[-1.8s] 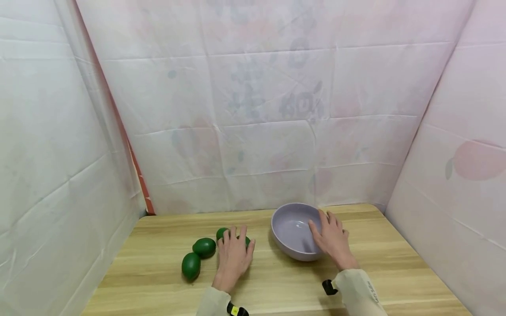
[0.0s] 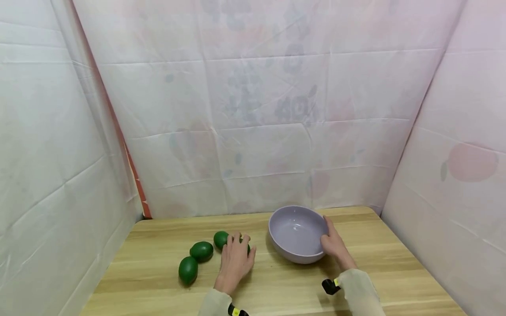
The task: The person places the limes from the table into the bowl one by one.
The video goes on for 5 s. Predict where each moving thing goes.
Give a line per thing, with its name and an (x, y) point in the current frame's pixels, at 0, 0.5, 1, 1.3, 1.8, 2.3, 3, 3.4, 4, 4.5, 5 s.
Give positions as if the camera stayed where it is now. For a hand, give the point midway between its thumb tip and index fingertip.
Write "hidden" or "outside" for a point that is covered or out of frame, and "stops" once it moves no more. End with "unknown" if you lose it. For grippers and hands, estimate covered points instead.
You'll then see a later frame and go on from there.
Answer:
green lime: (244, 248) (244, 248) (244, 247) (245, 249) (245, 249) (246, 244) (247, 232) (251, 224) (259, 217) (270, 216) (281, 221)
left hand: (260, 246) (258, 251) (258, 252) (259, 253) (260, 252) (260, 246) (263, 235) (266, 227) (276, 220) (286, 219) (298, 225)

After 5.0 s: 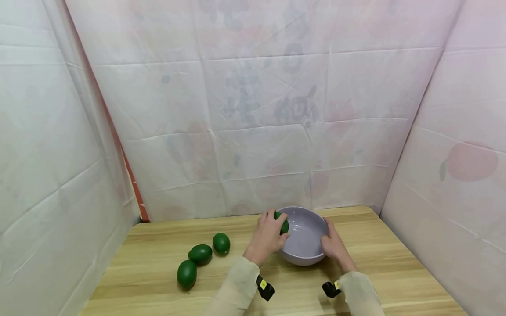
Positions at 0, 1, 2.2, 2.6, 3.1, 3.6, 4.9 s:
green lime: (281, 223) (287, 232) (291, 239) (291, 241) (290, 241) (289, 241) (286, 243)
left hand: (298, 227) (305, 237) (308, 246) (308, 249) (308, 248) (306, 246) (290, 221)

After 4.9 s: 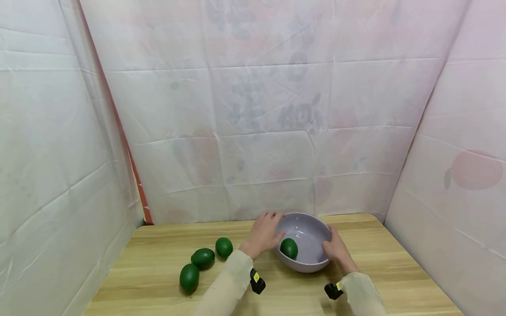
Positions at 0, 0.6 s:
left hand: (293, 226) (274, 224)

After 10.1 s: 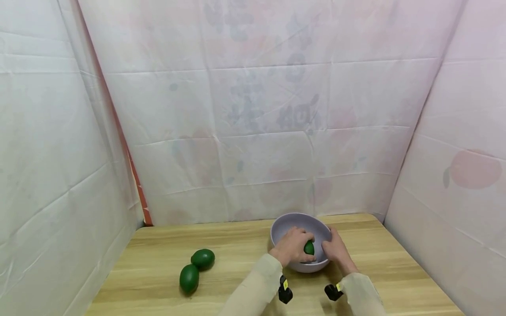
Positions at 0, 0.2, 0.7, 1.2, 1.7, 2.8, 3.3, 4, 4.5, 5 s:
left hand: (325, 254) (324, 255) (323, 256) (323, 256) (322, 256) (323, 253) (314, 235) (287, 228) (267, 231) (250, 234)

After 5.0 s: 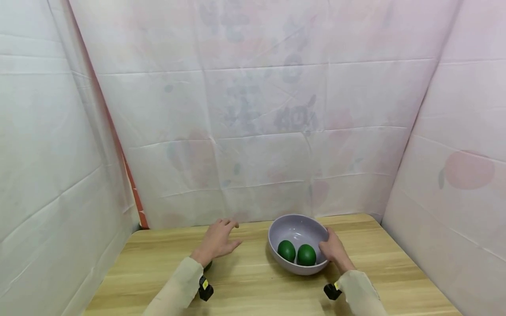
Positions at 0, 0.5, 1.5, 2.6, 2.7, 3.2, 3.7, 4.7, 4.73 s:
green lime: (203, 264) (203, 264) (203, 264) (203, 264) (203, 264) (203, 261) (204, 259) (213, 249) (213, 249)
left hand: (248, 237) (236, 240) (221, 250) (218, 262) (218, 262) (219, 263) (220, 261) (227, 251) (228, 251)

